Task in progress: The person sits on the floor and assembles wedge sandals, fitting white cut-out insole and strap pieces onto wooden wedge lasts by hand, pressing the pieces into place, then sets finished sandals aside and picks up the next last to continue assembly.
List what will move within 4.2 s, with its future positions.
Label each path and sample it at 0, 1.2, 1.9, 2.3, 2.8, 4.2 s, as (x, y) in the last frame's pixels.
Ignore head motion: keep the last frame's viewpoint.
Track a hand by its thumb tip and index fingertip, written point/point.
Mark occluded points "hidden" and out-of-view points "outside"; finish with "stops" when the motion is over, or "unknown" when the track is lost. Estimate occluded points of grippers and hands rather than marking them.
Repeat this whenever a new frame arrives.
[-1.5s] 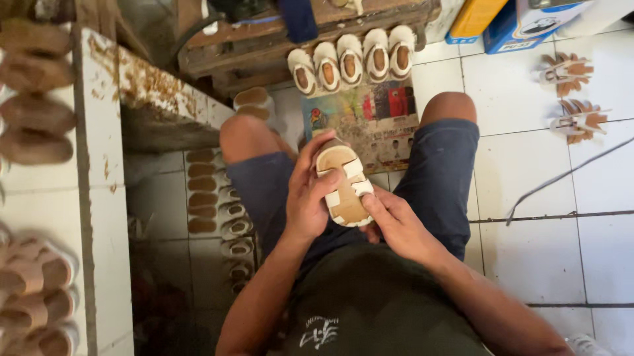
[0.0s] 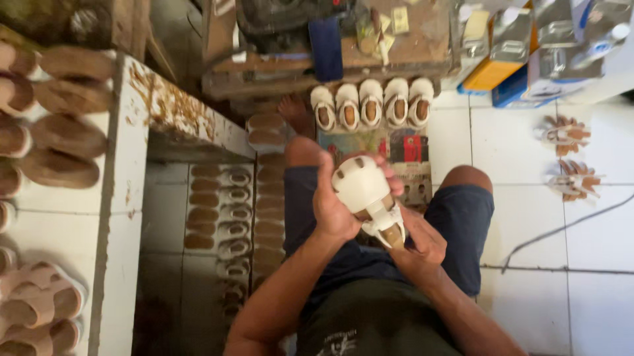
white strapped sandal on last: (369, 198) (390, 292) (385, 265) (393, 194) (423, 150) (418, 151)
left hand: (320, 153)/(376, 163) (388, 260)/(396, 253) (371, 227)/(384, 221) (346, 189)/(350, 170) outside/(456, 323) (316, 146)/(309, 148)
right hand: (383, 227)/(398, 203) (411, 265)/(398, 241) (416, 237)/(397, 220) (391, 207)/(398, 198) (397, 156)/(427, 144) (396, 174)/(401, 176)

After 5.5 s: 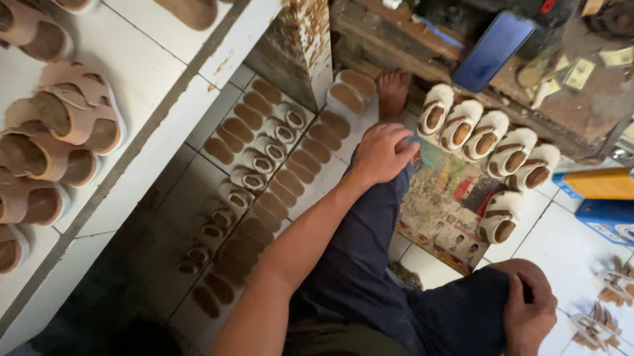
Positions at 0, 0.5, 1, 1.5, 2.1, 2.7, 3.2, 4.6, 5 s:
tan insole with white rim: (357, 83) (357, 83) (357, 83) (357, 83) (357, 83) (357, 83) (357, 83) (362, 83) (351, 95)
left hand: (420, 145)/(411, 131) (366, 132)/(370, 131) (340, 159)/(335, 175) (358, 119)/(356, 126) (369, 156)/(369, 162) (403, 188)/(402, 154) (423, 197)/(420, 179) (371, 52)/(351, 51) (365, 55)/(344, 52)
right hand: (518, 268)/(521, 267) (497, 239)/(505, 235) (491, 222)/(499, 220) (495, 213)/(506, 211) (475, 206)/(487, 209) (487, 209)/(526, 197) (474, 209)/(509, 208) (519, 207)/(528, 210) (517, 205)/(522, 207)

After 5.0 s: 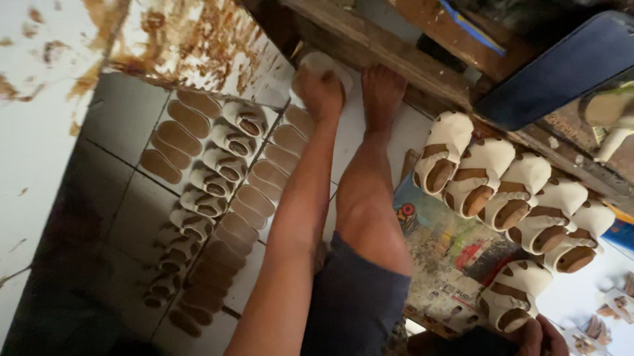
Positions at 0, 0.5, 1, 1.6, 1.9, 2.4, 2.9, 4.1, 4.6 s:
tan insole with white rim: (322, 87) (312, 95) (298, 123) (294, 143) (271, 165) (414, 293) (432, 309) (403, 318) (403, 318)
tan insoles with white rims: (315, 97) (311, 103) (297, 131) (292, 150) (266, 169) (413, 269) (419, 302) (392, 316) (392, 316)
left hand: (333, 51)/(297, 44) (318, 72)/(283, 68) (295, 95)/(273, 104) (293, 107)/(268, 111) (267, 160)/(244, 144) outside/(426, 319) (408, 293)/(425, 275) outside outside
right hand: (541, 298)/(546, 295) (523, 286)/(528, 286) (522, 277)/(522, 274) (531, 291)/(538, 290) (555, 341)/(567, 335) (452, 352)/(416, 297) (440, 351)/(451, 313) outside/(469, 342) outside

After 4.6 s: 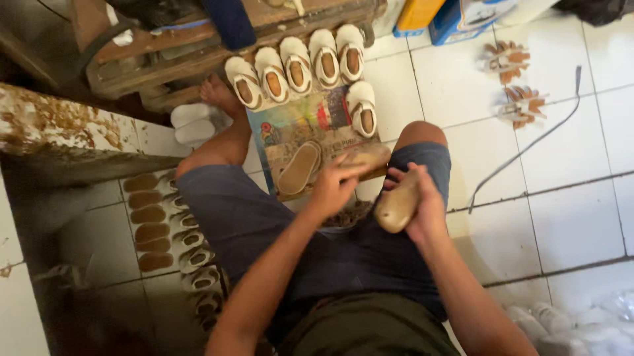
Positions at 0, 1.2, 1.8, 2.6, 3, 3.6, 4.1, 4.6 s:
tan insole with white rim: (300, 166) (300, 167) (307, 158) (346, 195) (404, 224) (358, 157) (371, 195) (368, 272)
wooden shoe last: (398, 203) (363, 217) (325, 165) (341, 195) (402, 258) (367, 182) (349, 198) (344, 278)
left hand: (359, 176)/(370, 163) (283, 170)/(292, 164) (347, 198)/(292, 155) (351, 231)/(304, 162) (411, 309)/(394, 210) (390, 233)/(330, 147) (365, 232)/(332, 159) (366, 287)/(359, 222)
right hand: (423, 166)/(406, 162) (370, 221)/(353, 207) (336, 209)/(348, 163) (388, 205)/(357, 173) (438, 235)/(394, 222) (376, 215)/(404, 187) (388, 251)/(394, 197) (392, 269)/(354, 242)

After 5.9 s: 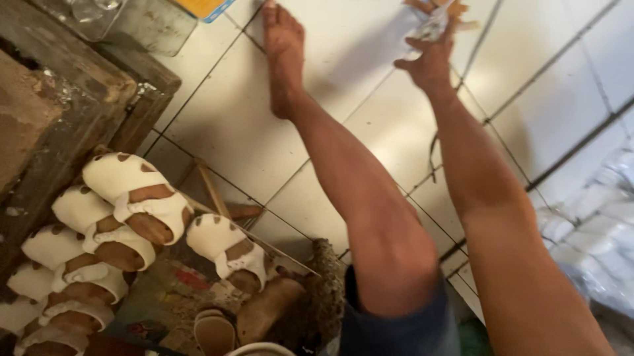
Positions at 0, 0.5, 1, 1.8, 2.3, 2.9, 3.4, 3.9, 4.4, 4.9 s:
tan insole with white rim: (263, 350) outside outside outside outside outside hidden hidden hidden hidden
white cut-out sandal upper: (436, 18) (423, 85) (416, 135) outside outside outside outside outside outside outside
white cut-out sandal upper: (432, 22) (422, 66) (397, 143) stops
left hand: (180, 287)/(140, 245) (183, 316)/(140, 261) outside/(111, 289) outside outside outside outside outside outside outside
right hand: (379, 58)/(398, 17) (426, 88)/(425, 79) (404, 151)/(407, 147) outside outside outside outside outside outside outside

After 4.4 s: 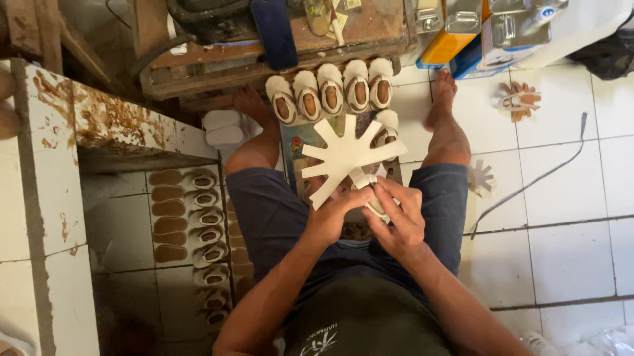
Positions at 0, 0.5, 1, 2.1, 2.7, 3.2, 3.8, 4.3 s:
wooden shoe last: (361, 186) (365, 230) (364, 274) (364, 300) (362, 307) (367, 313) (363, 318) (362, 320)
white cut-out sandal upper: (349, 158) (361, 209) (359, 255) (357, 278) (357, 283) (365, 284) (361, 289) (359, 291)
left hand: (364, 193)/(345, 156) (369, 255)/(361, 197) (367, 304)/(355, 233) (367, 329)/(359, 254) (363, 330)/(357, 261) (361, 299)/(360, 273) (356, 305)/(356, 277) (356, 309)/(354, 276)
right hand: (364, 205)/(377, 183) (378, 221)/(392, 195) (370, 264)/(371, 254) (368, 288)/(385, 261) (364, 294)/(363, 278) (372, 298)/(366, 282) (367, 304)/(360, 285) (365, 302)/(356, 279)

